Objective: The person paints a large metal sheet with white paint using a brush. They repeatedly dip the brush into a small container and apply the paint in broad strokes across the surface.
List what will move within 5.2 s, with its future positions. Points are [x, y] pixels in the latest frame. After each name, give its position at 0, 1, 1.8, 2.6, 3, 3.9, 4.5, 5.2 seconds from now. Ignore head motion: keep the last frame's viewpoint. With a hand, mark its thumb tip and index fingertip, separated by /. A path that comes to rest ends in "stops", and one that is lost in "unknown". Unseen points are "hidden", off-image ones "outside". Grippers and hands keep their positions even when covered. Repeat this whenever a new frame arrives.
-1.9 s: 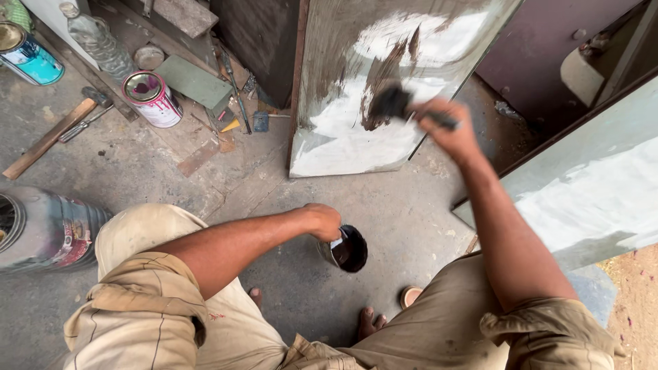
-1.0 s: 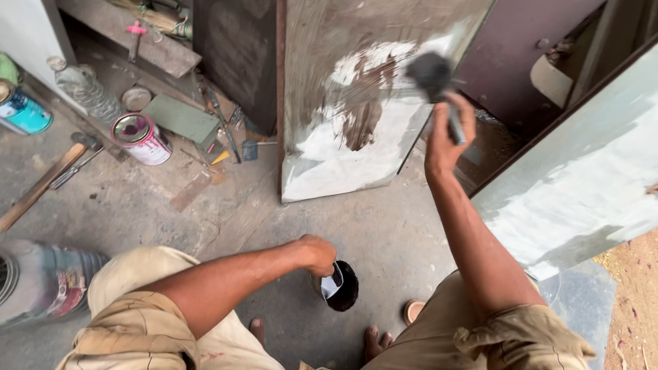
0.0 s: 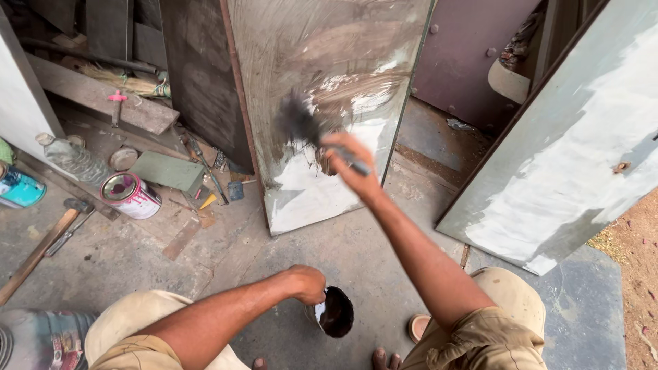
paintbrush with grey handle: [321, 138] [341, 122] [388, 127] [385, 180] [415, 70] [296, 180] [355, 126] [379, 127]
right hand: [331, 155]/[328, 144] [342, 141]/[338, 130] [384, 144]/[383, 134] [387, 163]/[391, 165] [403, 78]/[409, 66] [317, 179]/[312, 175] [364, 142]/[358, 137] [378, 138]/[379, 130]

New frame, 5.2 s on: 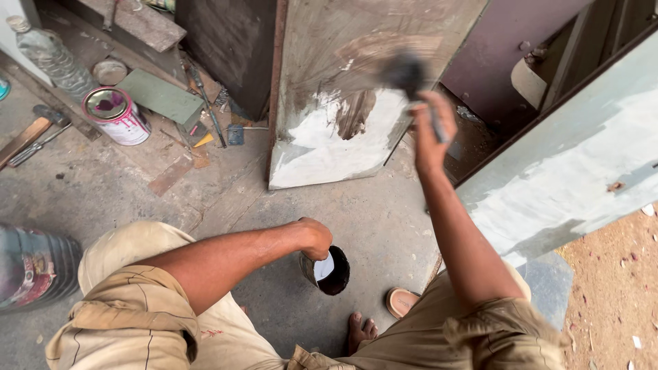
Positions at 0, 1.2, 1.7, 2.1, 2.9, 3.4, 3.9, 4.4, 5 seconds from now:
paintbrush with grey handle: [419, 97] [419, 155] [382, 178] [361, 182] [398, 154] [395, 126] [376, 149] [351, 158] [329, 147]
small tin of dark paint with wire handle: [327, 269] [329, 220] [330, 191] [333, 190] [346, 169] [311, 182] [305, 279] [298, 285] [296, 277]
left hand: [320, 254]/[312, 251] [316, 210]/[305, 207] [314, 184]/[300, 189] [318, 184]/[304, 188] [326, 160]/[306, 169] [301, 178]/[287, 184] [294, 262]/[286, 259] [288, 272]/[283, 268] [299, 261]/[291, 253]
right hand: [416, 108]/[418, 99] [447, 135]/[426, 149] [407, 161]/[390, 173] [364, 169]/[356, 180] [439, 140]/[419, 148] [404, 135]/[396, 123] [393, 167]/[375, 148] [363, 165]/[355, 159] [340, 162]/[336, 153]

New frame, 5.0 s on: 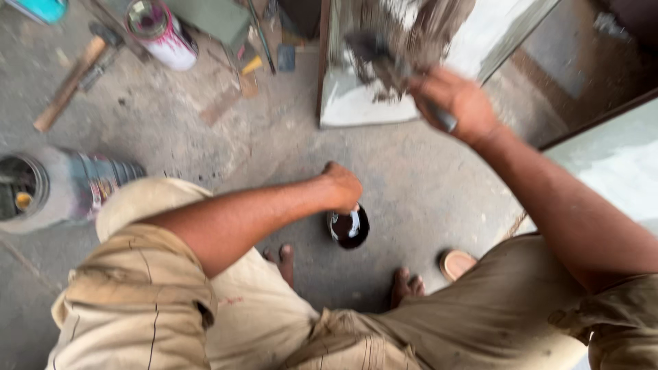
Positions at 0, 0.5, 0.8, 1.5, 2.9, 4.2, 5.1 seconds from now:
paintbrush with grey handle: [401, 77] [382, 111] [375, 97] [370, 119] [502, 69] [498, 79] [412, 102]
small tin of dark paint with wire handle: [347, 225] [350, 224] [351, 226] [351, 230] [355, 239] stops
left hand: [351, 209]/[344, 199] [366, 200]/[359, 190] [371, 201]/[364, 190] [359, 208]/[365, 200] [358, 221]/[364, 217] [372, 222]/[365, 211] [356, 219]/[360, 211]
right hand: [414, 99]/[409, 87] [396, 119]/[394, 112] [393, 117]/[387, 109] [388, 130]/[375, 124] [455, 72]/[457, 78] [470, 63]/[467, 70] [431, 117]/[427, 115]

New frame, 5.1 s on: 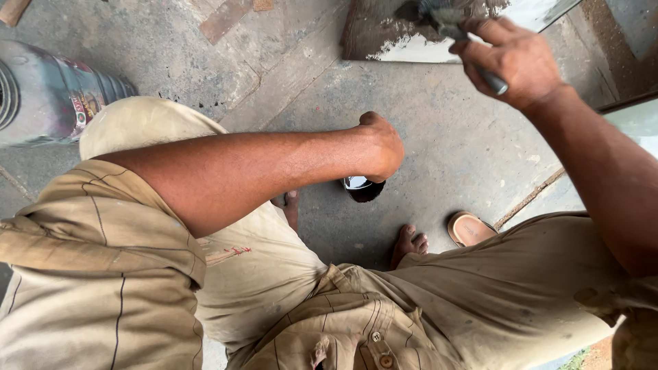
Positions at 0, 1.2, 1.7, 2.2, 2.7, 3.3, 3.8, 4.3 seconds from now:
paintbrush with grey handle: [454, 33] [422, 64] [407, 65] [516, 12] [401, 63] outside outside [503, 33]
small tin of dark paint with wire handle: [363, 186] [361, 183] [361, 181] [361, 184] [363, 182] [360, 178] [379, 186] [379, 186]
left hand: [366, 166]/[371, 159] [367, 160]/[374, 151] [368, 156]/[375, 147] [368, 161]/[376, 148] [366, 157]/[372, 150] [376, 156]/[370, 144] [294, 138]/[292, 105] [175, 104]/[159, 77]
right hand: [473, 56]/[469, 53] [434, 83]/[424, 75] [421, 85]/[410, 78] outside/[489, 11] [414, 83]/[407, 76] outside outside [497, 18]/[510, 12]

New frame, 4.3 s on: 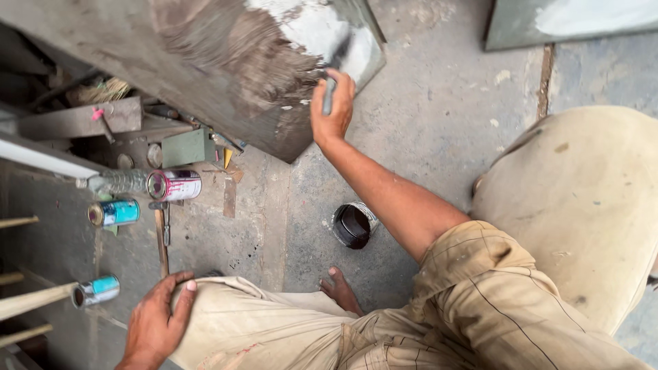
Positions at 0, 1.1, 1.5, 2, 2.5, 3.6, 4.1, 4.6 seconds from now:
paintbrush with grey handle: [334, 72] [292, 130] [303, 139] [339, 81] [340, 68] [336, 56] [314, 64] [360, 47]
right hand: [319, 74]/[325, 61] [277, 132]/[287, 122] [287, 134]/[297, 124] [335, 77]/[343, 71] [319, 59]/[324, 47] [313, 34]/[311, 46] [288, 50]/[292, 62] [343, 26]/[348, 24]

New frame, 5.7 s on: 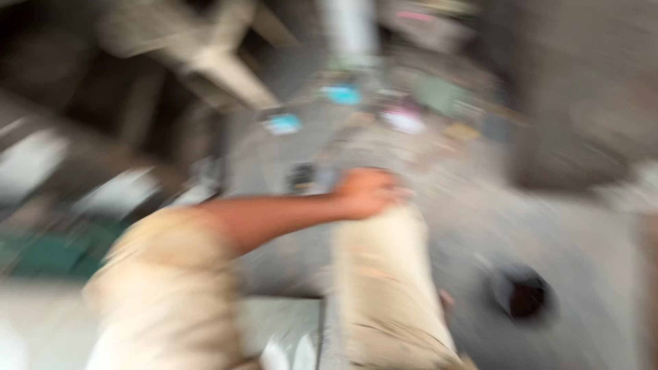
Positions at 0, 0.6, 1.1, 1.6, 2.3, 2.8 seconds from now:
left hand: [405, 199]/[398, 191] [412, 181]/[395, 182] [388, 190]/[384, 185] [390, 189]/[383, 187] stops

